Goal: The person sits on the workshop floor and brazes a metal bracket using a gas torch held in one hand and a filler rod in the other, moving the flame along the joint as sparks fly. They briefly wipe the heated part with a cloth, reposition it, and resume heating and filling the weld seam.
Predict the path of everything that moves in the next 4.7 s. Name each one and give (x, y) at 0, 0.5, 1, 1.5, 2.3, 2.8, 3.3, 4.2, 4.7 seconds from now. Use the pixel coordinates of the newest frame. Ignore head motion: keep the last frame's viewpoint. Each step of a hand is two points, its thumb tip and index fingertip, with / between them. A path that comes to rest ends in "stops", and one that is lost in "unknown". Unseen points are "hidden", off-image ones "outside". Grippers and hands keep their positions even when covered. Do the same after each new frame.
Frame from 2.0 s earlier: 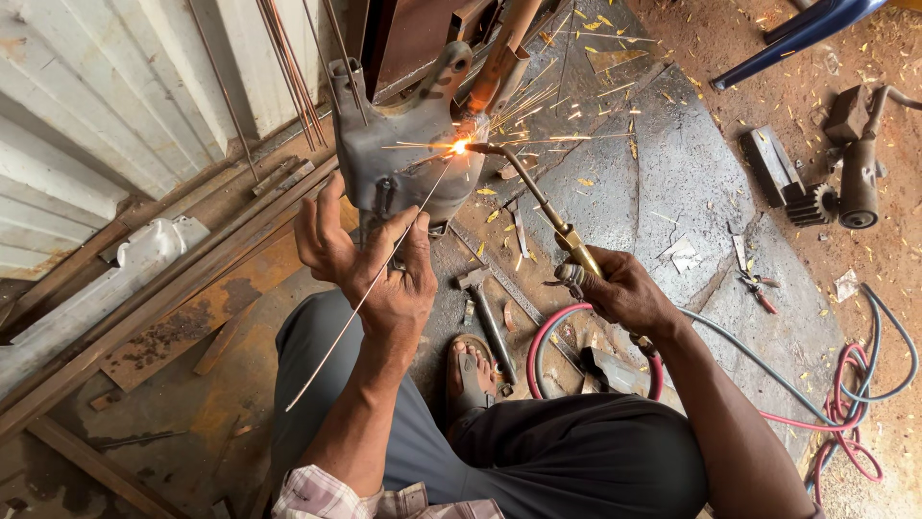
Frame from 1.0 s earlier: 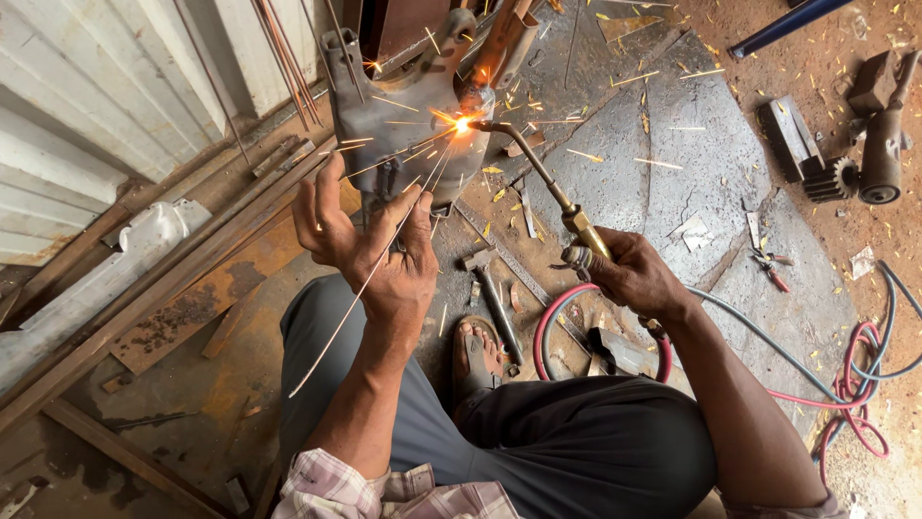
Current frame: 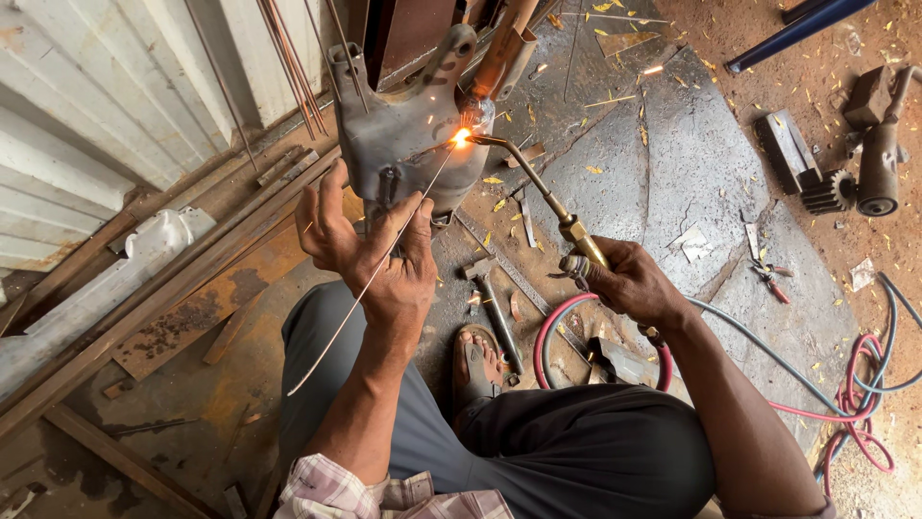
brass gas welding torch: (572, 229) (573, 226) (585, 232) (588, 235) (564, 227) (561, 225) (563, 231) (562, 235) (549, 228)
thin filler rod with bent end: (376, 271) (366, 271) (370, 279) (374, 284) (366, 264) (365, 259) (360, 266) (357, 270) (352, 255)
left hand: (432, 209)/(424, 203) (425, 202)/(417, 201) (433, 207)/(425, 202) (437, 214)/(428, 211) (427, 200)/(419, 196) (422, 192)/(415, 188) (420, 203)/(413, 198) (418, 204)/(409, 200) (409, 196)/(402, 189)
right hand: (565, 255)/(555, 263) (566, 255)/(556, 265) (577, 262)/(570, 275) (583, 268)/(573, 278) (555, 253)/(553, 268) (550, 252)/(545, 263) (556, 260)/(551, 273) (554, 267)/(551, 275) (542, 258)/(540, 268)

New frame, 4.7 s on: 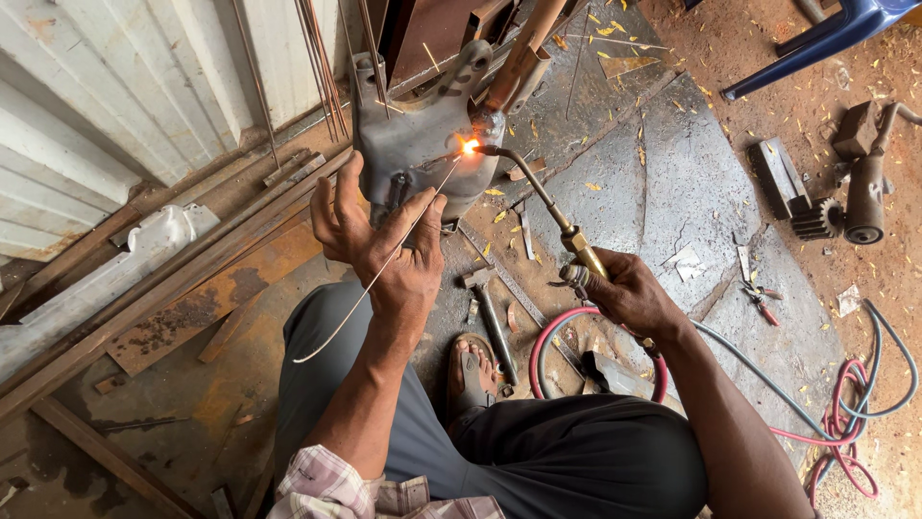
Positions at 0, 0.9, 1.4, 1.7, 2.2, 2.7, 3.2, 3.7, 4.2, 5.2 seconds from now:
brass gas welding torch: (573, 239) (542, 209) (547, 213) (551, 217) (545, 216) (530, 207) stops
thin filler rod with bent end: (388, 261) (363, 194) (364, 201) (364, 202) (360, 203) (358, 195) stops
left hand: (445, 205)/(439, 198) (382, 158)/(367, 147) (387, 188)/(376, 178) (390, 186)/(379, 175) (388, 189)/(374, 179) (381, 181)/(370, 173) stops
right hand: (568, 268)/(563, 278) (514, 217)/(509, 226) (543, 237)/(537, 244) (544, 240)/(540, 249) (540, 240)/(534, 248) (524, 230)/(522, 240) stops

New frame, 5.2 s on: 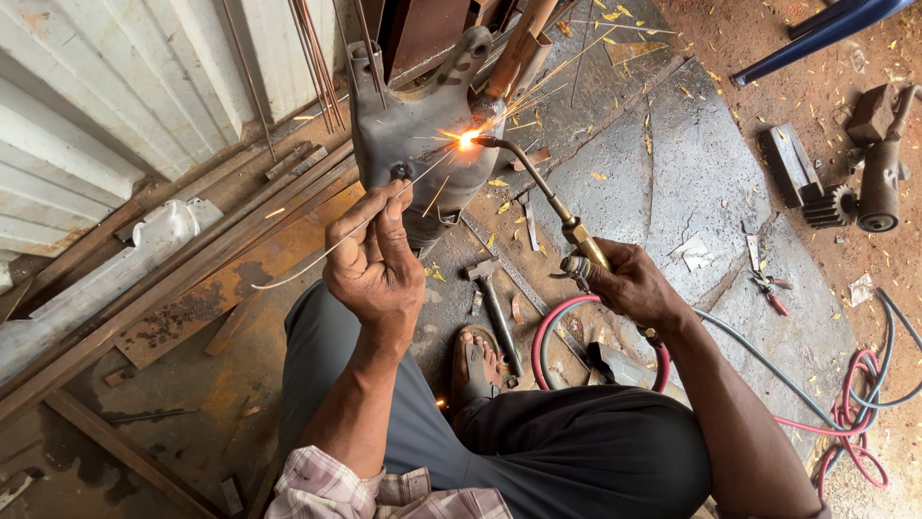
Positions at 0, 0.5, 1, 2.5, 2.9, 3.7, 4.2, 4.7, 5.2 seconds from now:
thin filler rod with bent end: (363, 222) (363, 222) (363, 216) (366, 212) (368, 206) (375, 205) stops
left hand: (395, 204)/(379, 194) (398, 203)/(382, 192) (397, 196)/(384, 187) (400, 189)/(387, 183) (402, 183)/(389, 175) (408, 180)/(398, 172) stops
right hand: (569, 260)/(561, 267) (569, 260)/(562, 269) (562, 256)/(557, 266) (558, 247)/(549, 249) (563, 241)/(553, 245) (578, 244)/(570, 250) (577, 243)/(566, 244) (580, 246)/(569, 247) (582, 248)/(570, 251)

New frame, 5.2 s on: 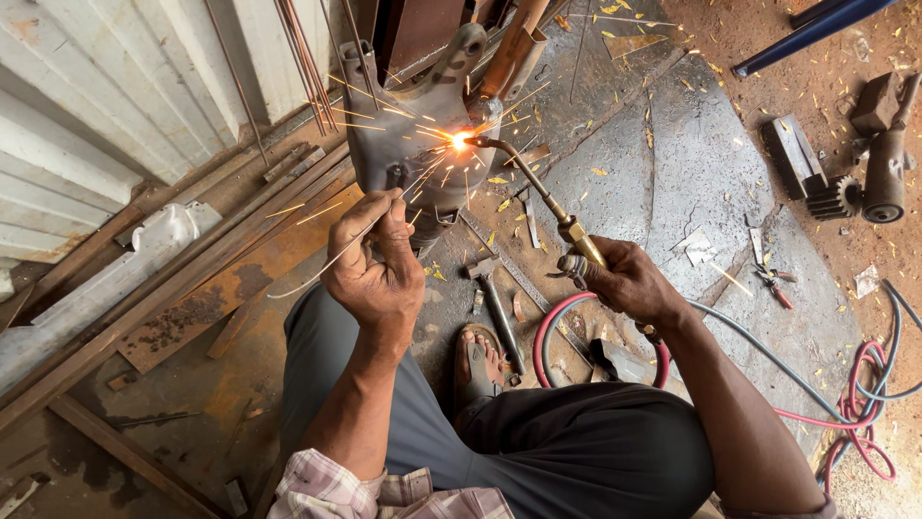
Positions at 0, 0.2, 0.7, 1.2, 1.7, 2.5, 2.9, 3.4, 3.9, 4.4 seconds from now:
brass gas welding torch: (572, 231) (572, 230) (572, 231) (569, 231) (564, 231) (549, 225) (553, 224) (534, 218) (517, 207) (503, 199)
thin filler rod with bent end: (364, 231) (365, 231) (368, 231) (363, 232) (361, 233) (362, 223) (363, 224) (359, 215) (357, 202) (354, 193)
left hand: (400, 203)/(386, 198) (401, 202)/(388, 196) (403, 204)/(390, 198) (402, 204)/(389, 198) (399, 204)/(386, 198) (394, 200)/(384, 192) (398, 200)/(385, 190) (388, 193)/(379, 184) (384, 179)/(374, 173) (378, 171)/(371, 164)
right hand: (569, 260)/(558, 261) (569, 259)/(557, 259) (568, 260)/(557, 261) (564, 260)/(557, 264) (562, 265)/(552, 259) (543, 252)/(535, 254) (548, 250)/(540, 256) (528, 243)/(520, 243) (513, 231)/(507, 231) (498, 219)/(494, 223)

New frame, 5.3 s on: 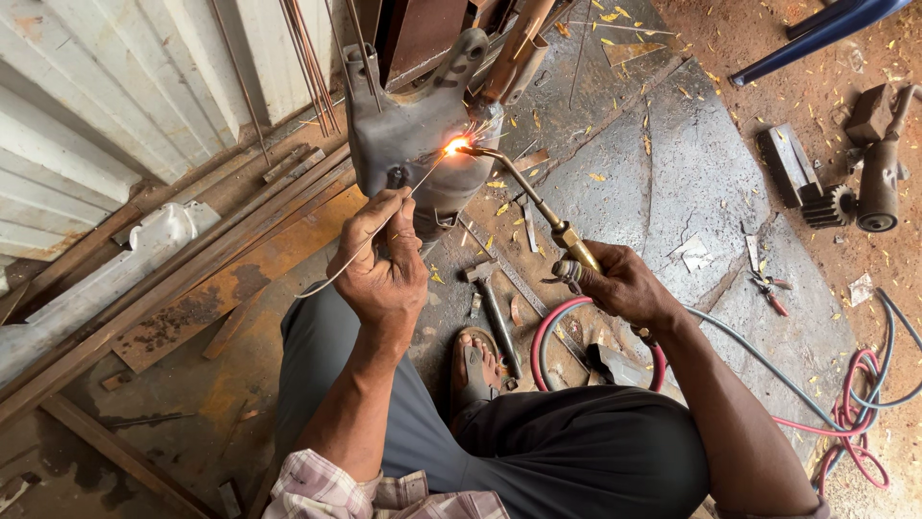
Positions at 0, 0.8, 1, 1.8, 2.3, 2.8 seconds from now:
brass gas welding torch: (565, 235) (535, 220) (530, 217) (627, 214) (564, 251) (561, 243)
thin filler rod with bent end: (375, 234) (368, 211) (366, 205) (364, 265) (537, 294) hidden
left hand: (410, 194)/(397, 182) (400, 174)/(390, 161) (398, 168)/(388, 157) (417, 212)/(415, 214) (594, 269)/(580, 260) (626, 254)/(567, 258)
right hand: (560, 262)/(551, 264) (530, 243)/(525, 249) (523, 240)/(518, 246) (594, 253)/(587, 238) (573, 308)/(580, 292) (556, 279)/(557, 293)

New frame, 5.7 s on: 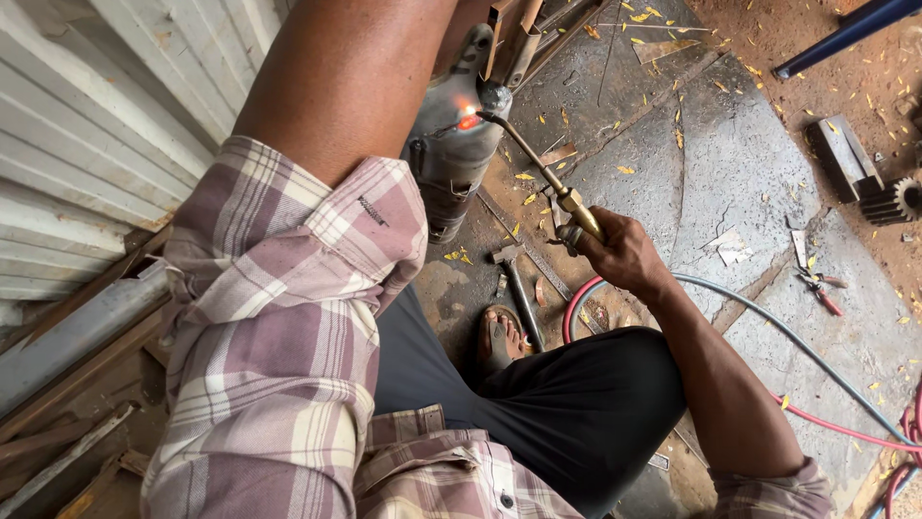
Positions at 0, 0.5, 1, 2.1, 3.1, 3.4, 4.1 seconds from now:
thin filler rod with bent end: hidden hidden (314, 155) (343, 177) (338, 184) (341, 184) (362, 187)
right hand: (565, 232)/(568, 235) (566, 232)/(567, 238) (559, 229)/(570, 243) (549, 228)/(547, 216) (547, 261)/(547, 239) (544, 266)/(545, 243) (557, 263)/(554, 244)

